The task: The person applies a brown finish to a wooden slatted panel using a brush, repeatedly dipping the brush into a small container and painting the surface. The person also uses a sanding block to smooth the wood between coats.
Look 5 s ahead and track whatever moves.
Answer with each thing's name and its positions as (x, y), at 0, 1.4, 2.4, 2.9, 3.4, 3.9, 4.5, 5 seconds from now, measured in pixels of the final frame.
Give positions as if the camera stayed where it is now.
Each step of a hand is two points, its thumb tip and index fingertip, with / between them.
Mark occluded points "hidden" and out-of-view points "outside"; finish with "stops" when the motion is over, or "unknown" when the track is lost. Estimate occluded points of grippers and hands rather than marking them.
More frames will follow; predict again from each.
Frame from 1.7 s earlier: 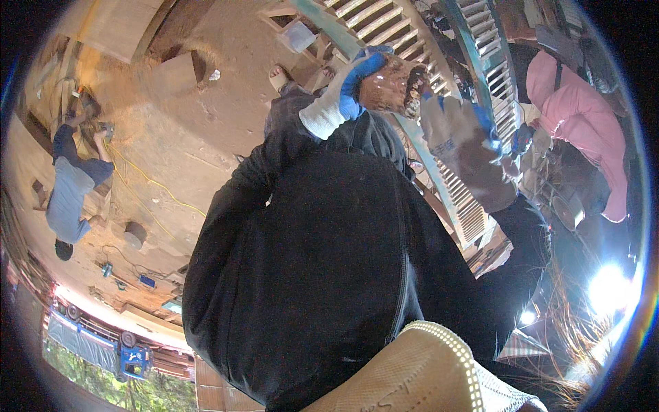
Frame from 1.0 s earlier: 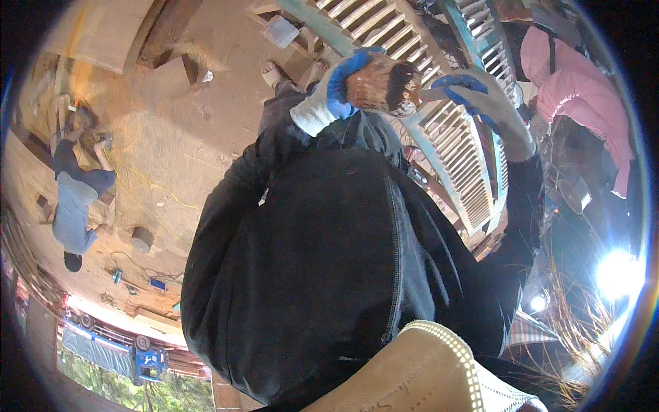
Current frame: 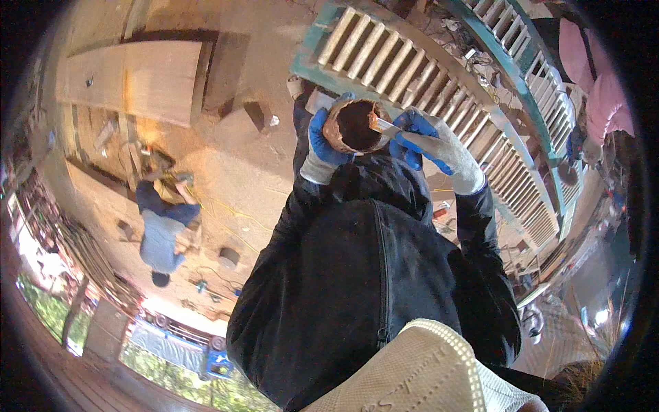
small brown-stained round container: (356, 126) (246, 103) (247, 102) (247, 96) (245, 102) (244, 106) (245, 101) (233, 118)
narrow metal putty knife: (385, 128) (342, 14) (334, 14) (342, 13) (336, 17) (344, 40) (310, 72) (308, 61)
left hand: (312, 110)/(348, 97) (219, 84)/(249, 79) (219, 81)/(252, 76) (219, 74)/(253, 69) (217, 80)/(250, 75) (217, 84)/(248, 80) (223, 77)/(252, 76) (213, 94)/(244, 91)
right hand: (399, 132)/(392, 126) (340, 27)/(345, 18) (333, 26)/(338, 19) (336, 28)/(343, 21) (337, 26)/(341, 19) (345, 50)/(350, 43) (314, 84)/(319, 76) (302, 78)/(308, 68)

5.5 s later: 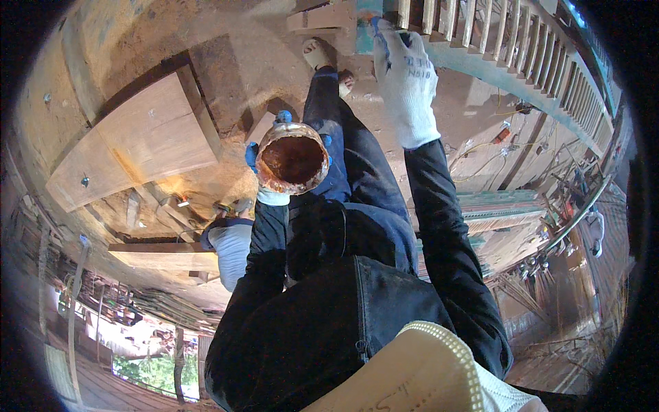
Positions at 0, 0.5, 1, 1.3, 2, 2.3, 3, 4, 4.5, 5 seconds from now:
small brown-stained round container: (292, 160) (292, 158) (289, 156) (288, 156) (290, 157) (293, 159) (289, 159) (244, 124) (201, 66) outside
narrow metal putty knife: (372, 19) (381, 32) (391, 24) (397, 23) (378, 26) (374, 26) (391, 28) (391, 51) (393, 110) (496, 133)
left hand: (244, 146)/(283, 114) (245, 144)/(283, 112) (242, 142)/(279, 110) (240, 141)/(278, 110) (241, 143)/(280, 111) (244, 145)/(286, 114) (242, 144)/(283, 112) (194, 93)/(265, 74) (181, 34)/(213, 24) outside
right hand: (376, 45)/(377, 30) (387, 51)/(390, 36) (383, 56)/(391, 40) (388, 52)/(397, 35) (376, 49)/(381, 31) (375, 48)/(380, 31) (387, 53)/(395, 39) (402, 72)/(385, 60) (395, 125)/(391, 112) (500, 147)/(493, 134)

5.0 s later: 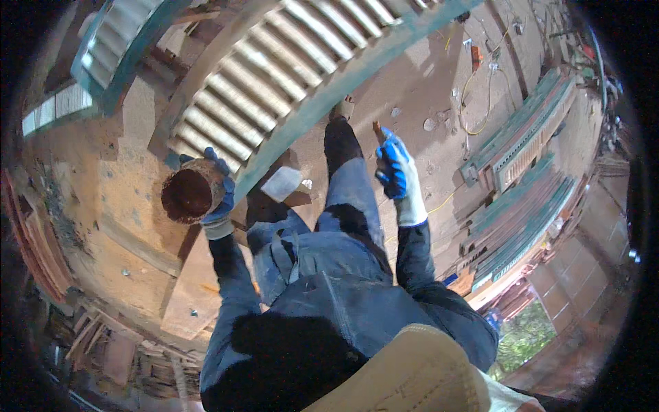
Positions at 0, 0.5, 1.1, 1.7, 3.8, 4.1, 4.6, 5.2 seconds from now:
small brown-stained round container: (193, 192) (261, 74) (263, 76) (263, 76) (261, 75) stops
narrow metal putty knife: (379, 133) (408, 20) (402, 26) (409, 22) (411, 21) (408, 14) (416, 24) (420, 24)
left hand: (185, 171)/(198, 150) (253, 61)/(264, 39) (251, 63)/(267, 41) (249, 59)/(262, 39) stops
right hand: (389, 144)/(382, 133) (424, 40)/(419, 28) (419, 40)/(412, 31) (424, 40)/(419, 31) (424, 34)/(420, 27) (423, 33)/(418, 23) (430, 40)/(426, 26) (435, 36)/(428, 23)

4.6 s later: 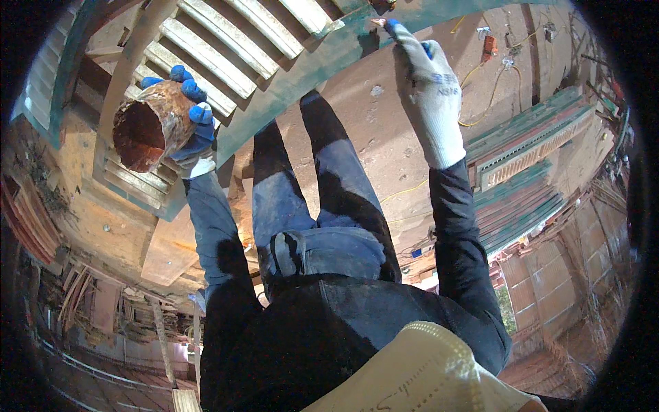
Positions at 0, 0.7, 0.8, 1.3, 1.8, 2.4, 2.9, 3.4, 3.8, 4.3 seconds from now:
small brown-stained round container: (152, 126) (154, 125) (154, 125) (154, 126) (160, 124) (168, 129) (172, 130) (176, 131) (179, 131) (168, 130)
narrow metal putty knife: (382, 23) (388, 24) (397, 15) (373, 7) (365, 16) outside outside outside outside outside
left hand: (142, 104)/(149, 82) (145, 97)/(149, 79) (143, 102)/(148, 82) (145, 101)/(148, 82) (140, 112)/(148, 84) (145, 116)/(151, 84) (156, 106)/(160, 81) (153, 118)/(165, 81) (157, 111)/(169, 79) (157, 106)/(165, 83)
right hand: (400, 49)/(398, 27) (408, 46)/(403, 22) (409, 43)/(408, 18) (384, 38)/(385, 19) (387, 36)/(379, 14) outside outside outside outside outside

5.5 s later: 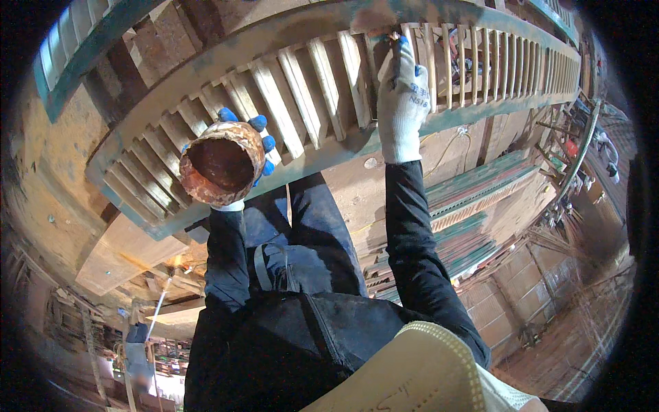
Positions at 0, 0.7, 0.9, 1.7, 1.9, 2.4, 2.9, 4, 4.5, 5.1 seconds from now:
narrow metal putty knife: (397, 38) (398, 41) (399, 36) (372, 39) (381, 32) (383, 37) (380, 35) (380, 38) (386, 36) (395, 31)
left hand: (203, 137)/(221, 113) (205, 140)/(222, 114) (185, 147)/(224, 108) (203, 125)/(240, 112) (197, 134)/(223, 114) (201, 135)/(221, 114) (206, 131)/(228, 115) (201, 138)/(222, 112) (199, 136)/(220, 111) (200, 141)/(219, 114)
right hand: (394, 64)/(403, 46) (393, 72)/(403, 57) (396, 64)/(404, 45) (378, 62)/(384, 43) (379, 63)/(386, 40) (382, 69)/(384, 46) (387, 70)/(385, 50) (387, 68)/(386, 45) (391, 68)/(389, 47) (398, 62)/(397, 42)

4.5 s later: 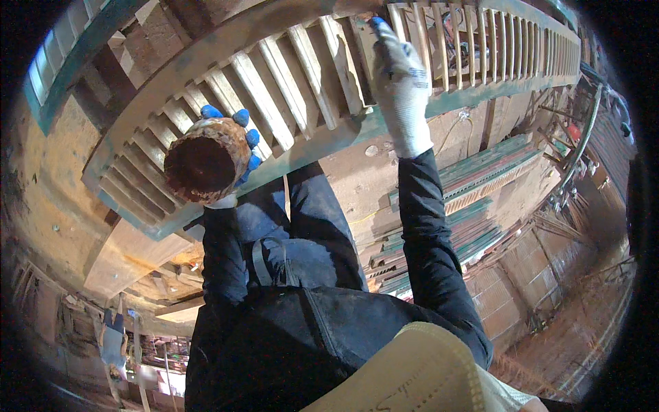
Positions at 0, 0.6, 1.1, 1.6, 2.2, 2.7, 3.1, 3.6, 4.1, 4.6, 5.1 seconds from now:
small brown-stained round container: (207, 161) (205, 161) (206, 158) (202, 150) (368, 119) (444, 139) (258, 96) (177, 129) (181, 129) stops
narrow metal putty knife: (373, 19) (382, 13) (401, 78) (451, 120) (507, 125) (490, 176) (425, 100) (374, 33) (382, 27) (376, 31) (380, 23)
left hand: (186, 135)/(205, 108) (187, 141)/(204, 111) (188, 134)/(204, 107) (192, 126)/(203, 106) (328, 122)/(359, 82) (387, 135)/(437, 96) (197, 109)/(239, 65) (170, 101)/(173, 80) (169, 102)/(172, 81) (172, 99)/(175, 79) (169, 104)/(173, 80)
right hand: (380, 51)/(377, 30) (387, 45)/(385, 24) (419, 97)/(401, 72) (454, 137)/(443, 125) (506, 146)/(506, 125) (504, 191)/(519, 188) (444, 111)/(436, 101) (383, 44)/(376, 48) (391, 36)/(382, 40) (386, 34)/(378, 45) (390, 31)/(382, 38)

